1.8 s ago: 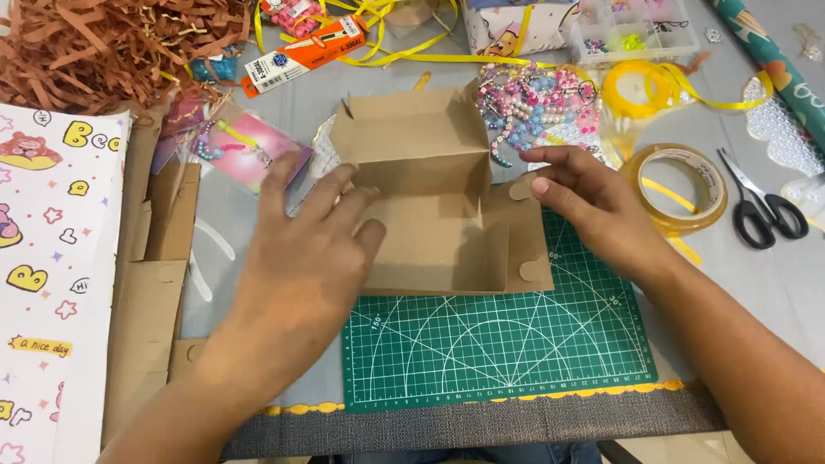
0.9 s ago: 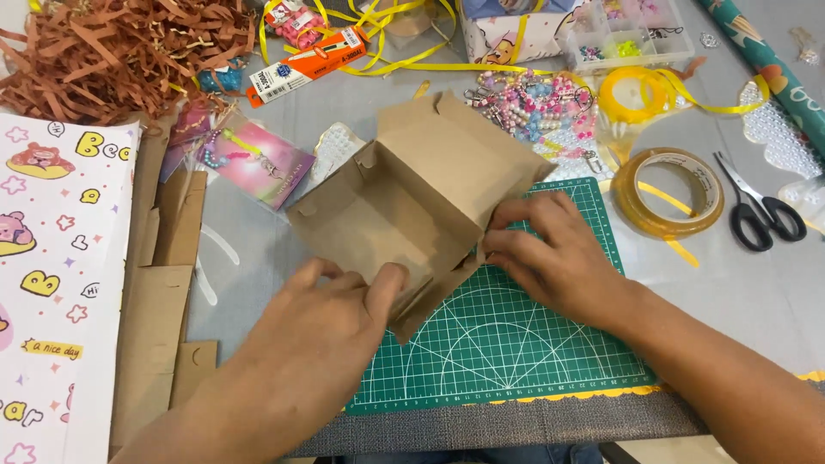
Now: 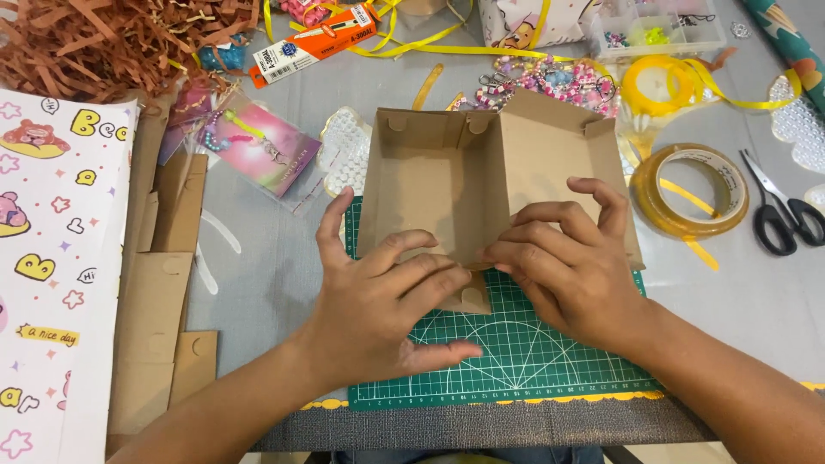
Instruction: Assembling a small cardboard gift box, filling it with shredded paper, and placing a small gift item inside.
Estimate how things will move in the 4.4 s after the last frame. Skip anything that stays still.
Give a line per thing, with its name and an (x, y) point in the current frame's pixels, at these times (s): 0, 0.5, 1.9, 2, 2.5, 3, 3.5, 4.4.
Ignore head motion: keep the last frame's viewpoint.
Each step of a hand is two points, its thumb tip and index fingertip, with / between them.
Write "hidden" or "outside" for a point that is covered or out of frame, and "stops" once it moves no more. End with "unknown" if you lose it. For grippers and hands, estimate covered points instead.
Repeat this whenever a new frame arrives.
left hand: (491, 348)/(462, 277) (501, 316)/(445, 285) (488, 297)/(458, 256) (491, 298)/(455, 259) (464, 270)/(462, 264) (478, 294)/(450, 273) (463, 284)/(447, 261) (462, 273)/(456, 274)
right hand: (501, 256)/(485, 252) (492, 265)/(493, 261) (488, 273)/(479, 282) (489, 274)/(479, 279) (481, 276)/(479, 262) (481, 284)/(478, 267) (486, 270)/(492, 270) (469, 297)/(480, 264)

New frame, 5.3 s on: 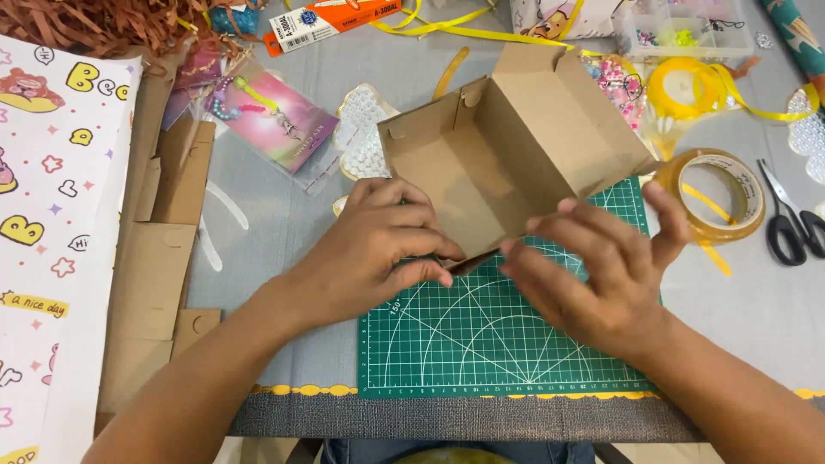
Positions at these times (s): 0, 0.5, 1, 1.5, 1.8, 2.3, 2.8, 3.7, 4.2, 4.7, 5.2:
small brown cardboard box with hinged lid: (503, 165) (508, 166) (514, 171) (516, 171) (516, 172) (519, 169) (524, 162) (444, 177) (468, 208) (478, 137) (458, 179)
left hand: (454, 285)/(462, 261) (466, 272)/(466, 275) (478, 276)/(469, 281) (480, 284)/(470, 285) (482, 286)/(468, 285) (487, 287)/(486, 274) (468, 261)/(455, 269) (485, 278)/(484, 253) (340, 107)/(343, 99) (426, 85)/(397, 28) (411, 109)/(393, 96)
right hand: (499, 248)/(518, 249) (512, 278)/(513, 287) (513, 299)/(520, 310) (506, 302)/(517, 308) (502, 296)/(509, 295) (495, 267)/(512, 273) (490, 257)/(505, 248) (600, 181)/(556, 222) (533, 218)/(524, 172) (547, 115)/(535, 94) (535, 140)/(506, 127)

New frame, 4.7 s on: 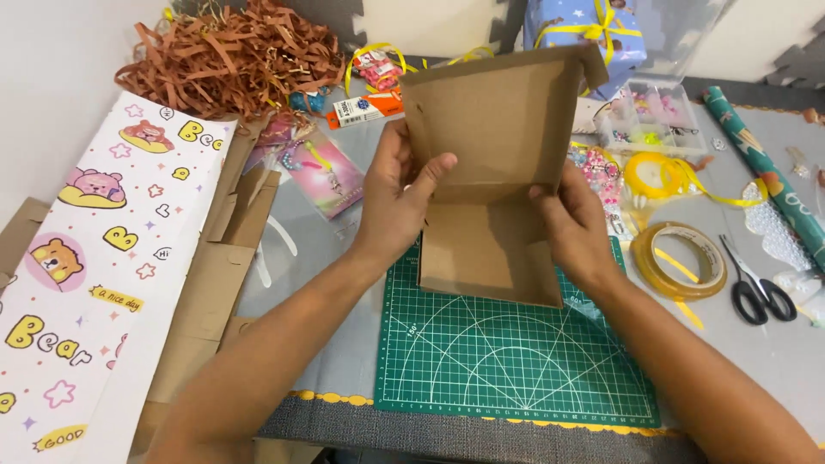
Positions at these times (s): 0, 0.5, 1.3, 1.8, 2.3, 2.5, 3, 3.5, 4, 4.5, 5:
small brown cardboard box with hinged lid: (490, 196) (473, 228) (460, 230) (449, 262) (479, 256) (510, 294) (530, 269) (527, 237) (484, 206) (489, 203) (487, 199)
left hand: (456, 156)/(438, 120) (442, 172)/(429, 163) (396, 175)/(371, 133) (408, 195)/(378, 159) (407, 196)/(400, 166) (453, 256)/(493, 246) (507, 298)/(531, 273) (491, 239)/(501, 206) (472, 224)/(485, 202) (499, 251)/(495, 232) (503, 275)/(510, 247)
right hand: (542, 186)/(533, 170) (533, 204)/(511, 193) (501, 202)/(512, 194) (400, 176)/(427, 155) (516, 226)/(511, 226) (535, 321)/(529, 284) (546, 292)/(521, 281) (532, 248)/(525, 245) (532, 235)/(529, 228) (528, 253)/(521, 243) (516, 259)/(511, 244)

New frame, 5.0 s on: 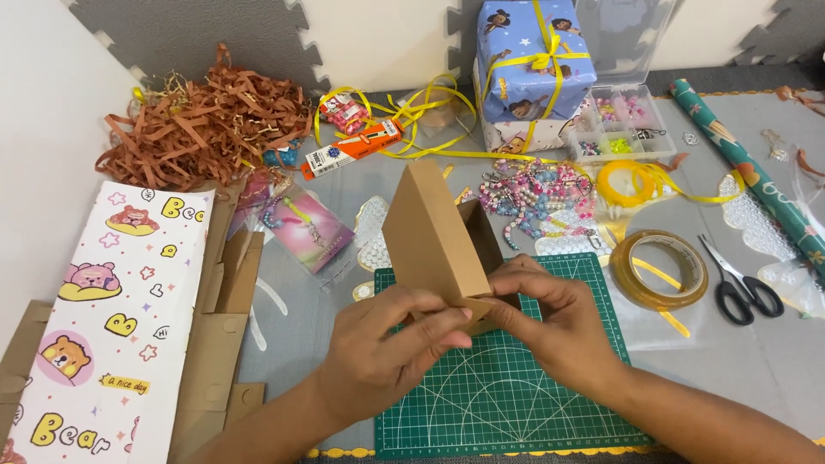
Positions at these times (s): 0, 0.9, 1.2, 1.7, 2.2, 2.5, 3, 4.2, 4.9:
small brown cardboard box with hinged lid: (445, 258) (432, 300) (443, 309) (433, 304) (423, 300) (423, 301) (430, 300) (449, 293) (462, 262)
left hand: (464, 338)/(466, 313) (457, 276)/(446, 271) (458, 291)/(470, 267) (469, 315)/(469, 299) (472, 344)/(490, 323) (469, 344)/(489, 322) (479, 360)/(499, 339) (484, 323)/(468, 269) (457, 221)/(429, 193)
right hand: (484, 307)/(478, 292) (494, 289)/(494, 285) (491, 307)/(501, 299) (489, 331)/(507, 331) (492, 355)/(503, 359) (488, 351)/(499, 355) (485, 361)/(501, 365) (506, 292)/(487, 269) (561, 228)/(569, 172)

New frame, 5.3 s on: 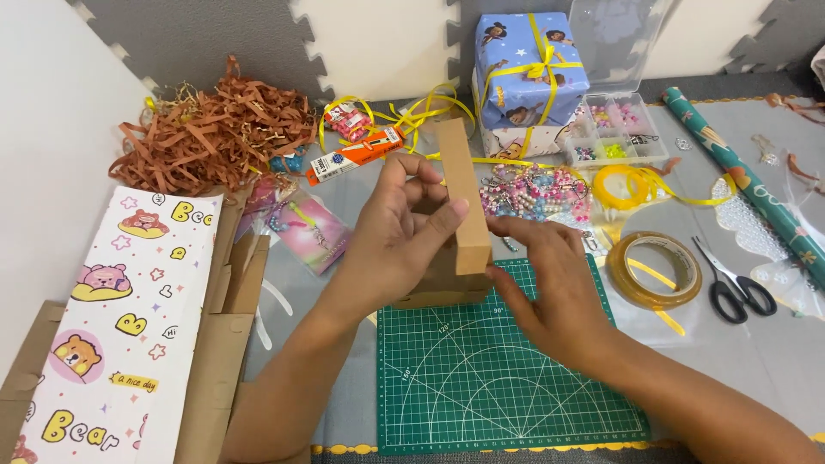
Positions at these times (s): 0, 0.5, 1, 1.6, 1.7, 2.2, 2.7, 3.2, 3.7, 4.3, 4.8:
small brown cardboard box with hinged lid: (451, 245) (438, 232) (428, 244) (439, 247) (439, 246) (438, 247) (441, 248) (440, 253) (441, 250) (437, 245) (434, 247)
left hand: (461, 203)/(437, 185) (482, 260)/(466, 179) (496, 281)/(500, 175) (486, 250)/(475, 179) (487, 249)/(473, 178) (502, 263)/(486, 184) (497, 232)/(466, 180) (454, 245)/(445, 186) (480, 237)/(447, 165) (487, 258)/(464, 166) (467, 250)/(445, 156)
right hand: (492, 271)/(494, 225) (501, 258)/(510, 223) (496, 273)/(511, 233) (491, 274)/(515, 222) (488, 289)/(519, 221) (528, 242)/(541, 229) (502, 269)/(529, 230) (505, 255)/(500, 243) (496, 263)/(504, 247) (483, 276)/(507, 259) (492, 269)/(502, 248)

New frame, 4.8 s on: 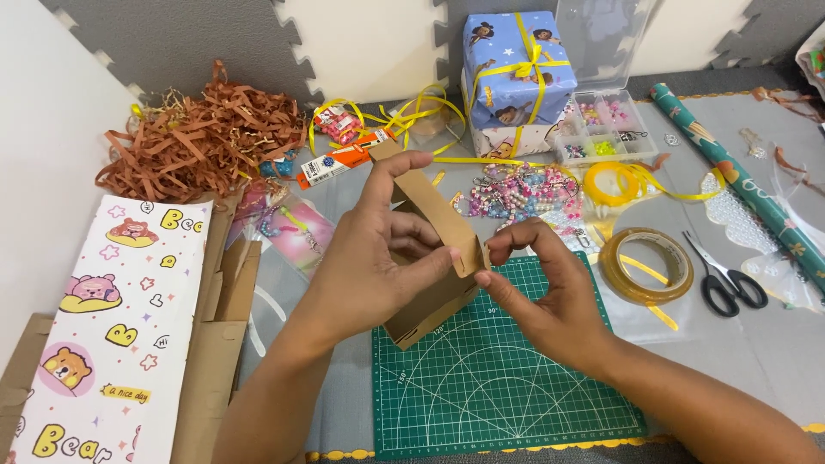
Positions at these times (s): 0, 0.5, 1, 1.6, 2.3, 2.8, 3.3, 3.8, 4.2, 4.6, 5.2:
small brown cardboard box with hinged lid: (425, 251) (427, 252) (420, 232) (424, 248) (436, 247) (442, 242) (440, 231) (442, 231) (444, 237) stops
left hand: (458, 255)/(434, 160) (468, 238)/(482, 215) (518, 299)/(493, 205) (471, 240)/(448, 184) (477, 249)/(462, 184) (498, 260)/(475, 190) (490, 266)/(469, 186) (492, 259)/(462, 177) (482, 262)/(466, 183) (483, 265)/(468, 185) (488, 267)/(469, 179)
right hand: (484, 272)/(493, 251) (488, 274)/(504, 245) (515, 259)/(516, 244) (484, 273)/(493, 243) (513, 255)/(507, 226) (514, 258)/(518, 233) (519, 257)/(521, 231) (516, 256)/(535, 221) (512, 263)/(538, 223) (516, 262)/(539, 221) (517, 266)/(532, 229)

